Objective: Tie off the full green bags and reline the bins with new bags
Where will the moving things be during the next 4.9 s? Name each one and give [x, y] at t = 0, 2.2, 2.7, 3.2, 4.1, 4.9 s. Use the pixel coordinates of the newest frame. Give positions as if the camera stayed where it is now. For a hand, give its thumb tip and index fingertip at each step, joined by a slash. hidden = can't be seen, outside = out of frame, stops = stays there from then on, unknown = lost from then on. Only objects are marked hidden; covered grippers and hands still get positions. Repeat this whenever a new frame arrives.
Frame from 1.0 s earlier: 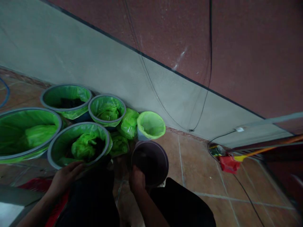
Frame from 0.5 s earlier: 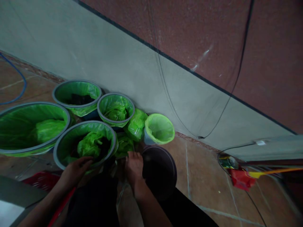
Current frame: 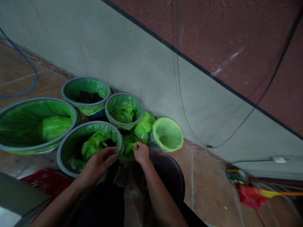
empty green bin bag: [129, 148] [244, 196] [201, 201] [181, 183] [184, 198] [187, 208]
left hand: [117, 155]/[117, 148] [186, 183]/[191, 162] [201, 178]/[187, 162] [190, 168]/[182, 156] [210, 191]/[205, 181] [209, 185]/[211, 181]
right hand: [135, 145]/[134, 146] outside [271, 200]/[264, 203] [214, 180]/[218, 172] [209, 181]/[205, 176] [212, 181]/[202, 173]

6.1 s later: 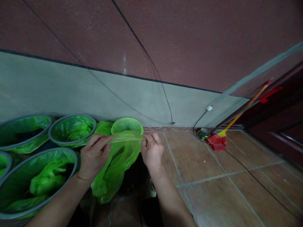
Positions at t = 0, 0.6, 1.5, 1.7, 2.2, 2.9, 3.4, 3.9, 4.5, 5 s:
empty green bin bag: [116, 163] [121, 161] [121, 155] [122, 154] [134, 150] [129, 138] [137, 136] [153, 152] [149, 140] [138, 150]
left hand: [109, 141]/[115, 138] [112, 141]/[116, 137] [110, 139]/[112, 138] [117, 144]/[118, 144] [110, 143]/[109, 141] [93, 140]/[97, 131] [91, 138]/[95, 131] [110, 144]/[116, 137] [109, 141]/[111, 139] [100, 136]/[100, 134]
right hand: [147, 139]/[142, 136] [140, 139]/[137, 135] [138, 142]/[141, 129] [135, 139]/[133, 134] [143, 139]/[139, 138] [160, 135]/[158, 133] [166, 139]/[171, 127] [127, 149]/[125, 146] [169, 136]/[165, 130] [178, 139]/[174, 132]

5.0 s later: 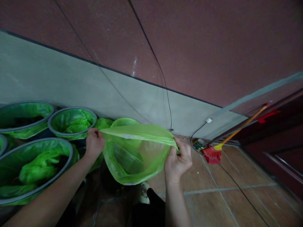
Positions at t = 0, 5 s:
empty green bin bag: [135, 151] [117, 172]
left hand: [100, 132]/[100, 130] [82, 154]/[81, 144]
right hand: [177, 146]/[173, 138] [165, 158]/[167, 152]

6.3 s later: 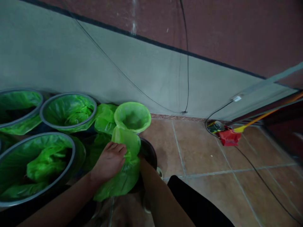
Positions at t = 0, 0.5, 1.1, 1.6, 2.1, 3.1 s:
empty green bin bag: [123, 168] [123, 169] [122, 170] [131, 165] [133, 169] [132, 164]
left hand: [122, 156]/[124, 155] [123, 157]/[125, 158] [119, 151]/[119, 150] [112, 161]/[116, 156] unknown

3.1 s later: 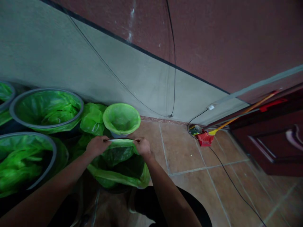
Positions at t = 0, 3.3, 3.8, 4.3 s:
left hand: [110, 141]/[109, 143] [133, 179]/[133, 177] [123, 197]/[128, 187] [129, 188]/[129, 184]
right hand: [135, 141]/[134, 141] [144, 156]/[144, 155] unknown

